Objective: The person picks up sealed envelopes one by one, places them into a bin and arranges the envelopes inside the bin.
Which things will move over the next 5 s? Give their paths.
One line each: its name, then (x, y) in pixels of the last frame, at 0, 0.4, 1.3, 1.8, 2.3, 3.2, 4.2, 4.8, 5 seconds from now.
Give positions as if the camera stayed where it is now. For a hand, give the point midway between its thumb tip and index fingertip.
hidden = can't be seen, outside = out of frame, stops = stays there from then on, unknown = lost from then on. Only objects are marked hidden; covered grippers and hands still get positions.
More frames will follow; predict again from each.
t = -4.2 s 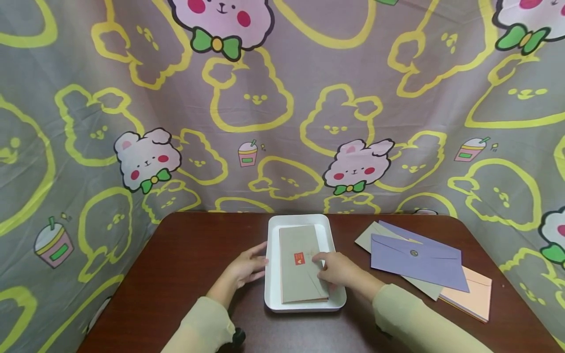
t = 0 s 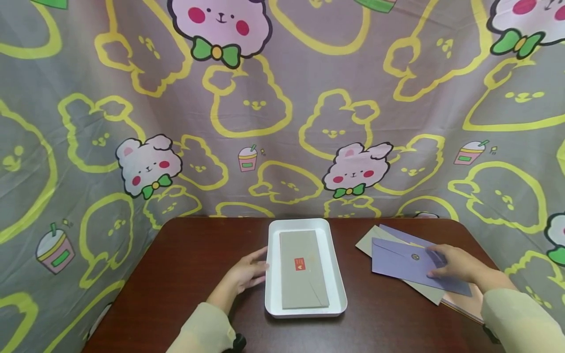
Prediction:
purple envelope with round gold seal: (418, 265) (418, 265) (416, 273) (412, 277) (405, 277) (392, 276) (384, 246) (361, 241) (355, 243)

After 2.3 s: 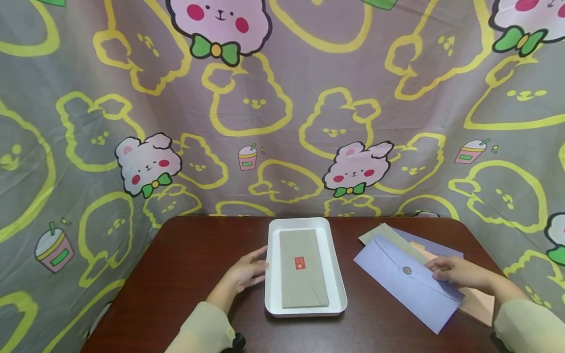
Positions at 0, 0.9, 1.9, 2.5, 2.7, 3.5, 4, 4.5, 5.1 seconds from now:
purple envelope with round gold seal: (406, 276) (393, 275) (385, 245) (362, 240) (355, 242) (322, 253) (312, 251) (303, 258) (302, 261)

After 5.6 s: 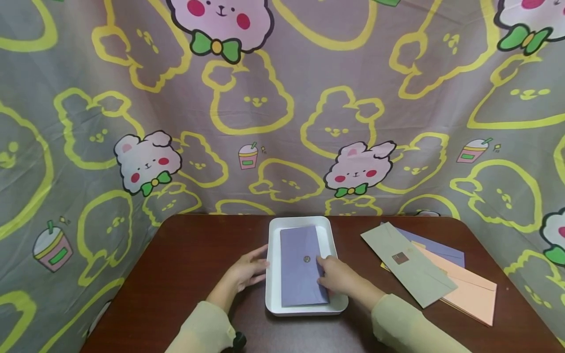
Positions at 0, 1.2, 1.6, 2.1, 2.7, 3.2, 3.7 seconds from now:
right hand: (318, 270) (319, 277) (319, 272) (323, 254) (337, 245) (369, 237) (389, 239)

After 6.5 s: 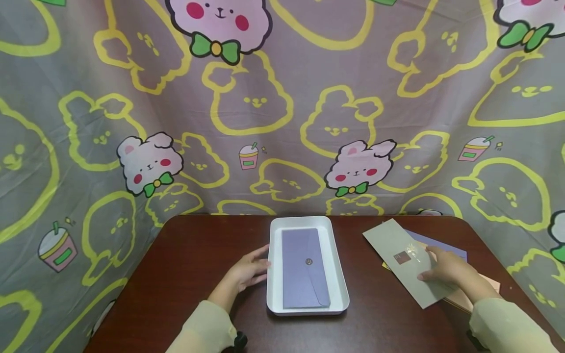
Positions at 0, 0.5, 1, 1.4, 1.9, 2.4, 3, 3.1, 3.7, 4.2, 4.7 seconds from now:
gray-green envelope with brown seal: hidden hidden hidden (404, 264) (399, 257) (391, 250) (377, 250) (375, 250) (354, 249) (333, 250) (316, 253)

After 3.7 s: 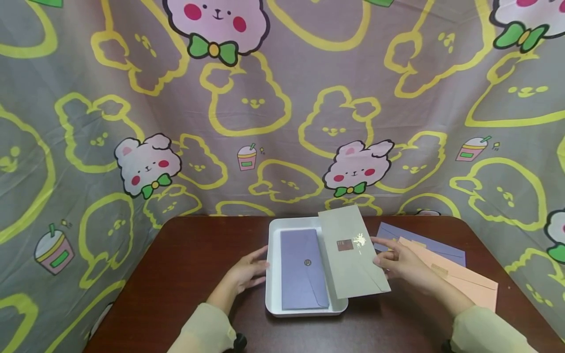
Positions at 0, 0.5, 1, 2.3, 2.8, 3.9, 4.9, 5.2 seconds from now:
gray-green envelope with brown seal: (352, 249) (331, 250) (315, 254) (302, 264) stops
right hand: (372, 249) (350, 250) (332, 252) (316, 262) (316, 269) (313, 273) (319, 260) (324, 256)

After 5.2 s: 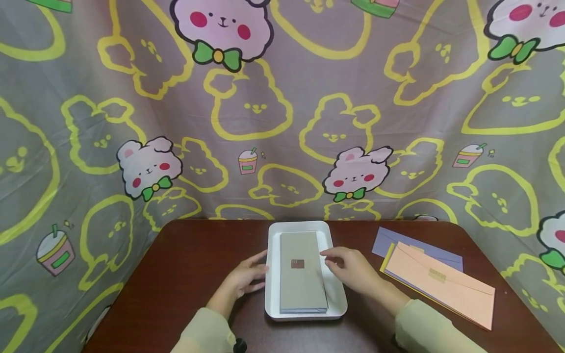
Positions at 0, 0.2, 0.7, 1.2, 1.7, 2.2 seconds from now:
right hand: (324, 259) (331, 257) (362, 245) (395, 243) (419, 251) (438, 262)

